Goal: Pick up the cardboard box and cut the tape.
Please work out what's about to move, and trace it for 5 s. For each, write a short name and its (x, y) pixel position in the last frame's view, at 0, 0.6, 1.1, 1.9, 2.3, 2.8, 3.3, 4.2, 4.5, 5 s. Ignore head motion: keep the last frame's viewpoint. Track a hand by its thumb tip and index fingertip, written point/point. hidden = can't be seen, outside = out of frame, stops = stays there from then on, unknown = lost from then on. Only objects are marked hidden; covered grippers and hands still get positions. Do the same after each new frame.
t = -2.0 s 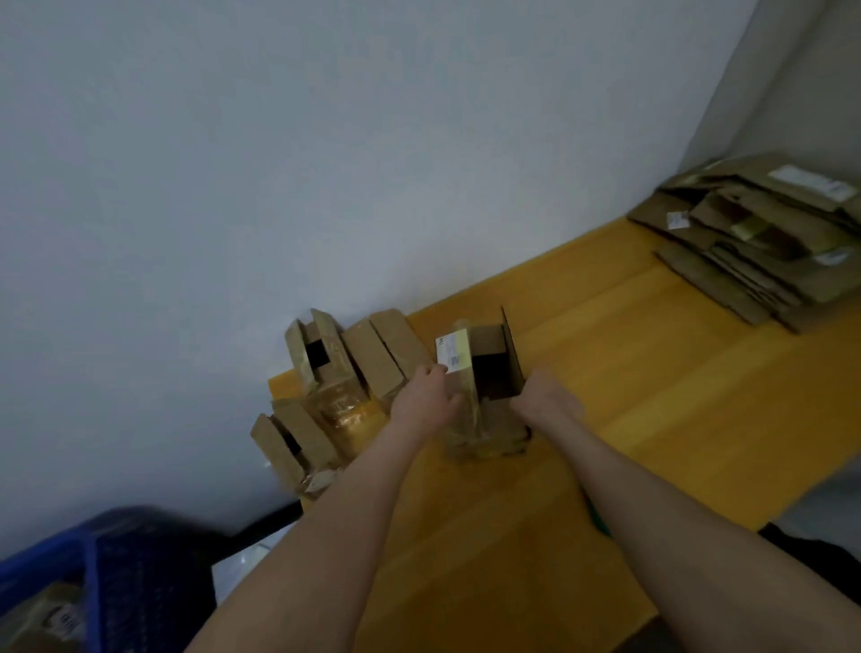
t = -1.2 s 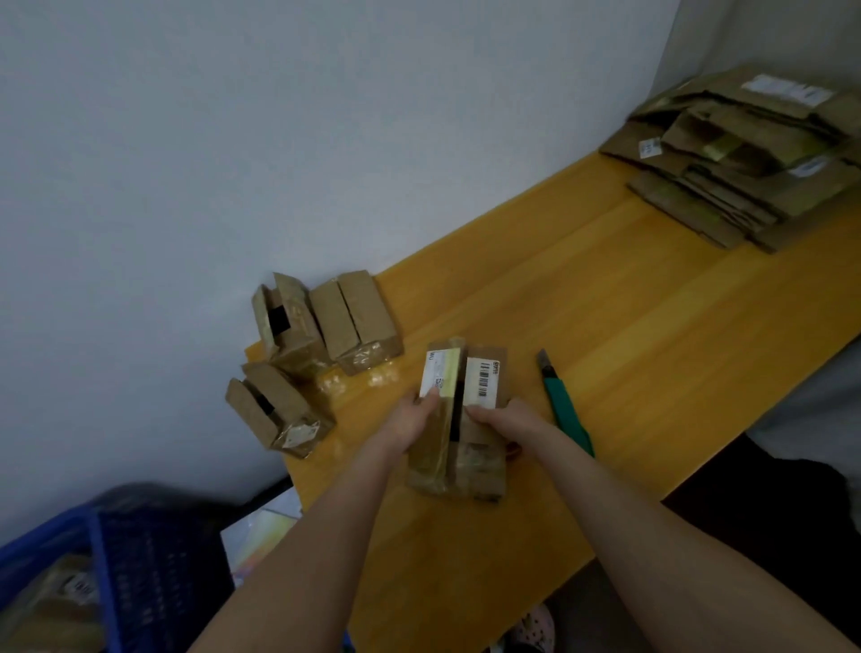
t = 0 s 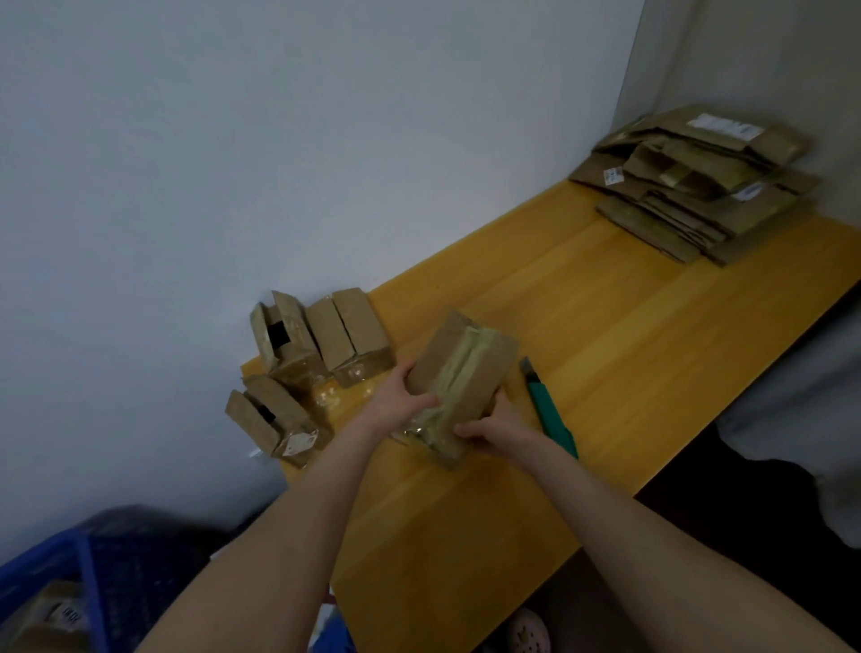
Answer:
cardboard box with yellow tape and white labels: (457, 385) (447, 397) (433, 409) (429, 411) (426, 411) (427, 409) (426, 408) (433, 424) (429, 413) (435, 405)
green utility knife: (548, 408) (541, 393) (517, 377) (535, 414) (523, 405) (522, 415) (547, 429) (487, 396) (490, 382) (469, 400)
left hand: (442, 393)/(417, 359) (478, 417)/(441, 347) (458, 446)/(431, 364) (448, 441)/(427, 363) (447, 448)/(421, 362) (450, 444)/(422, 363) (449, 445)/(420, 363) (423, 393)/(396, 390) (413, 397)/(383, 384) (427, 382)/(389, 373)
right hand: (451, 430)/(481, 387) (544, 423)/(556, 395) (506, 376)/(512, 377) (521, 408)/(517, 390) (520, 404)/(510, 385) (526, 419)/(514, 410) (531, 417)/(537, 414) (469, 400)/(490, 385) (486, 373)/(486, 372) (462, 392)/(472, 350)

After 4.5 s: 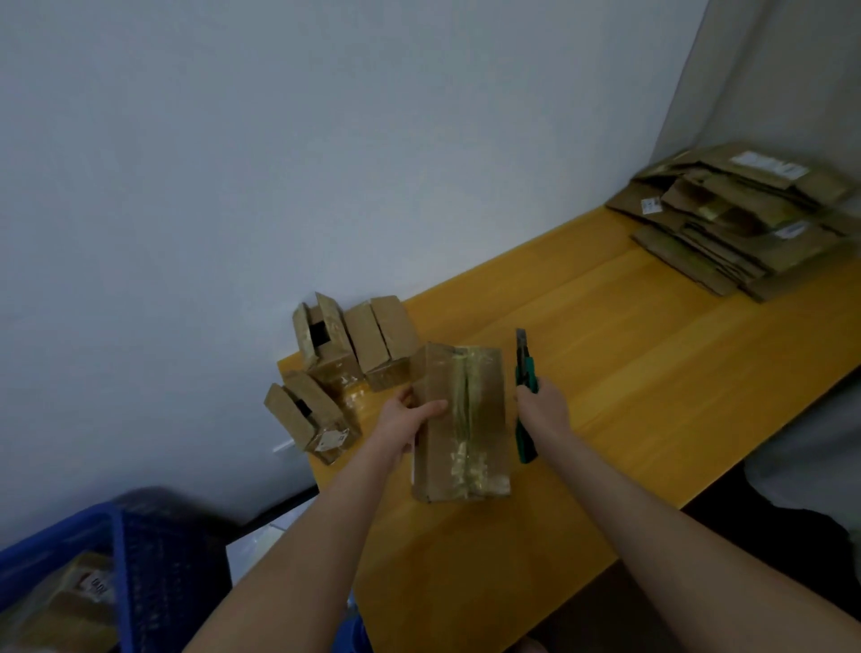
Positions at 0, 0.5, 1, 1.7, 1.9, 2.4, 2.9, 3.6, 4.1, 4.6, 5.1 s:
cardboard box with yellow tape and white labels: (460, 421) (467, 414) (480, 407) (457, 344) (459, 336) (485, 379) (482, 433) (455, 418) stops
green utility knife: (526, 394) (507, 408) (511, 421) (525, 415) (528, 411) (568, 401) (569, 437) (550, 405) (556, 441) (539, 430) (535, 442)
left hand: (448, 404)/(416, 389) (462, 390)/(423, 379) (477, 386)/(440, 375) (443, 324)/(402, 319) (448, 319)/(404, 309) (475, 365)/(436, 370) (444, 403)/(405, 367) (496, 458)/(489, 366) (495, 455)/(485, 371) stops
right hand: (520, 387)/(518, 386) (498, 402)/(509, 363) (503, 410)/(510, 387) (514, 409)/(514, 374) (519, 412)/(523, 372) (535, 391)/(572, 390) (547, 435)/(573, 431) (543, 404)/(551, 394) (547, 440)/(556, 402) (550, 437)/(541, 405) (552, 461)/(543, 416)

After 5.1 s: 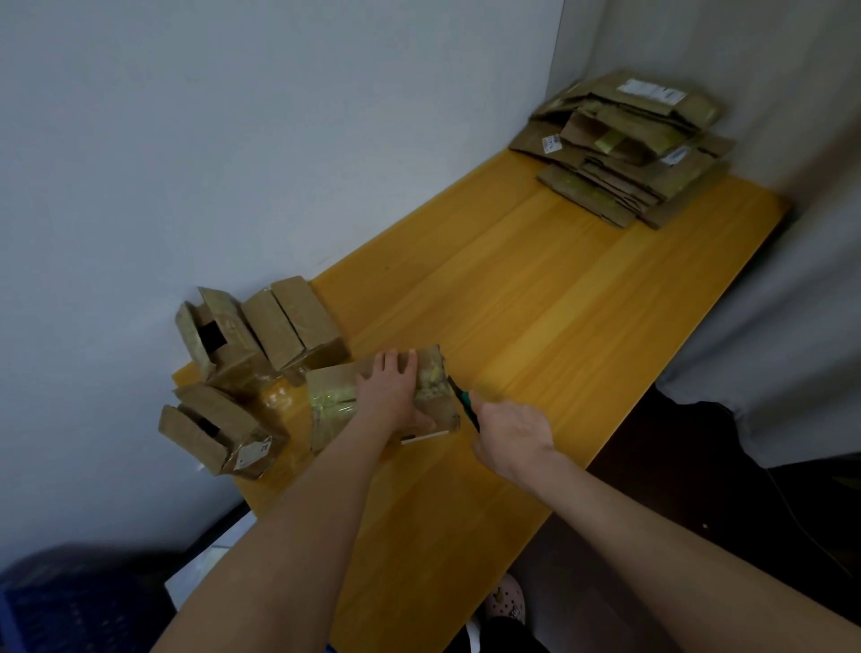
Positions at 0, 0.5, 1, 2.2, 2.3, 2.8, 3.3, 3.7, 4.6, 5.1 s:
cardboard box with yellow tape and white labels: (383, 399) (385, 402) (396, 421) (397, 419) (386, 415) (399, 393) (421, 395) (387, 388) (396, 342) (414, 354)
green utility knife: (471, 411) (488, 390) (507, 458) stops
left hand: (434, 424)/(410, 345) (427, 414)/(400, 344) (386, 410)/(346, 366) (361, 392)/(346, 412) (353, 386)/(340, 405) (333, 360)/(334, 379) (363, 332)/(342, 358) (339, 327)/(328, 350) (326, 360)/(311, 344) (301, 370)/(314, 351)
right hand: (489, 426)/(475, 381) (490, 388)/(511, 370) (428, 391)/(456, 384) (405, 409)/(437, 411) (420, 410)/(438, 411) (461, 377)/(488, 360) (431, 357)/(458, 275) (437, 315)/(436, 316) (476, 306)/(473, 310) (506, 298)/(472, 334)

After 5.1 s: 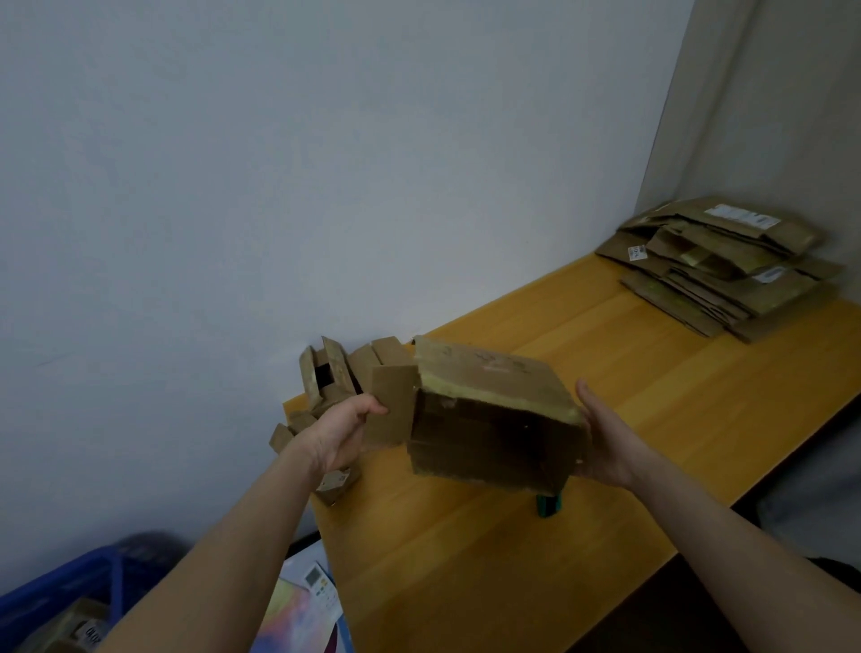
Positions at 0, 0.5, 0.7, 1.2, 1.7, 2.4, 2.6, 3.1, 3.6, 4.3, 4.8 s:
cardboard box with yellow tape and white labels: (484, 415) (468, 423) (472, 430) (459, 437) (477, 436) (481, 409) (480, 427) (500, 440) (481, 432) (460, 488) (461, 494)
green utility knife: (549, 502) (549, 502) (549, 502) (549, 502) (549, 502) (549, 502) (549, 502) (549, 502) (549, 502) (549, 502) (539, 423)
left hand: (394, 409)/(405, 397) (384, 365)/(422, 393) (394, 396)/(418, 411) (443, 439)/(409, 416) (405, 396)/(417, 410) (386, 377)/(396, 376) (395, 386)/(411, 388) (430, 425)/(430, 407) (420, 427)/(390, 441) (495, 496)/(467, 432) (495, 496)/(473, 452)
right hand: (572, 380)/(539, 409) (540, 435)/(531, 397) (546, 403)/(534, 408) (497, 449)/(522, 402) (501, 434)/(529, 428) (581, 396)/(553, 411) (580, 384)/(541, 424) (550, 414)/(552, 450) (551, 435)/(556, 423) (528, 466)/(545, 453) (548, 447)/(562, 440)

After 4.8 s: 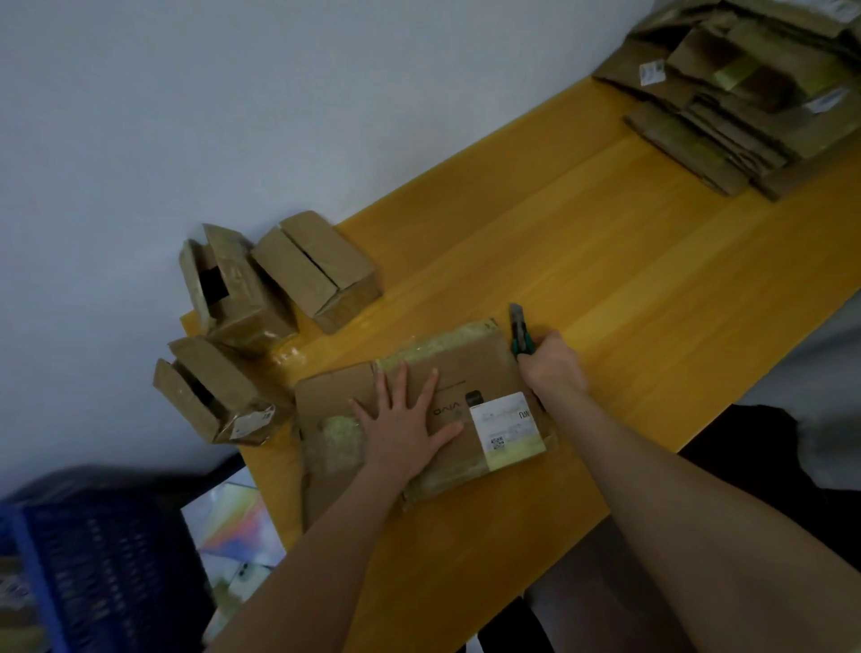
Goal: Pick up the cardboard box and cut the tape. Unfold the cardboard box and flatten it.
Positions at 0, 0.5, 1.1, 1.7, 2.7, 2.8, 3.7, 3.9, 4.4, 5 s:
cardboard box with yellow tape and white labels: (420, 420) (430, 419) (438, 427) (436, 415) (440, 419) (441, 414) (455, 352) (483, 319) (589, 256) (638, 113)
green utility knife: (522, 343) (544, 348) stops
left hand: (462, 421)/(433, 366) (442, 384)/(426, 350) (442, 391)/(428, 360) (417, 428)/(393, 388) (427, 447)/(400, 401) (422, 440)/(397, 393) (390, 355)/(317, 355) (444, 327)/(356, 321) (628, 231)/(542, 232) (685, 51)/(625, 83)
right hand: (526, 353)/(542, 343) (458, 369)/(458, 331) (442, 378)/(454, 337) (440, 376)/(453, 335) (439, 433)/(458, 382) (444, 424)/(460, 380) (545, 376)/(586, 357) (612, 338)/(650, 314) (801, 236)/(828, 216) (847, 13)/outside

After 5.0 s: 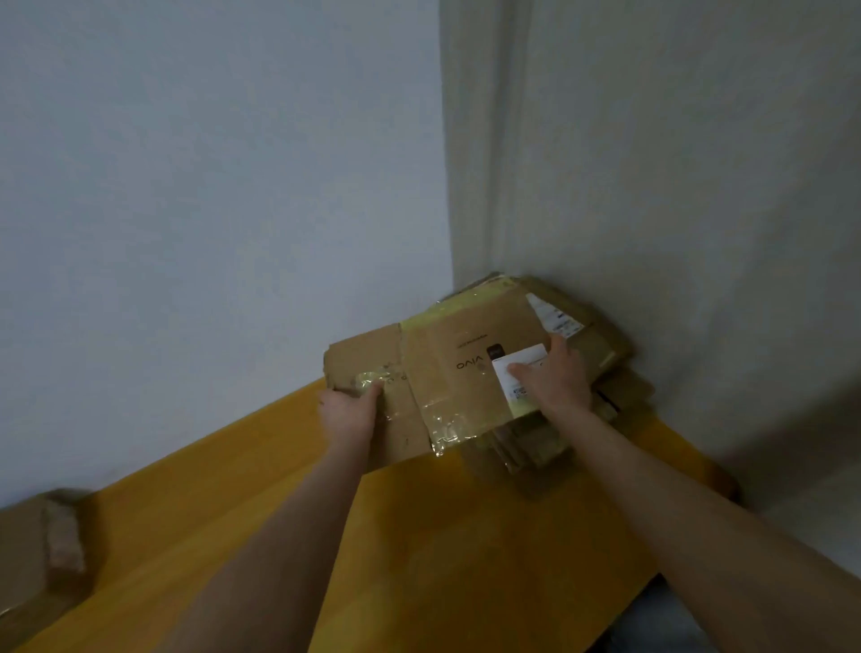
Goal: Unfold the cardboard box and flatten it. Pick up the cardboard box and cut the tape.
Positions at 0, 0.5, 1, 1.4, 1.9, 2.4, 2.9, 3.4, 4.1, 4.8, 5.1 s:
cardboard box with yellow tape and white labels: (441, 373) (470, 310) (493, 315) (496, 305) (455, 322) stops
small plain cardboard box with closed flaps: (40, 565) (40, 565) (40, 565) (40, 565) (40, 565) (40, 565) (26, 563) (76, 628) outside outside outside
left hand: (380, 380)/(346, 394) (407, 323)/(384, 316) (448, 337)/(415, 326) (405, 390)/(384, 360) (233, 583)/(205, 533) outside outside outside outside outside outside
right hand: (506, 365)/(549, 334) (506, 286)/(520, 262) (484, 329)/(490, 305) (448, 342)/(449, 309) (291, 529)/(292, 479) outside/(77, 607) outside/(29, 556) outside/(66, 636) outside outside outside

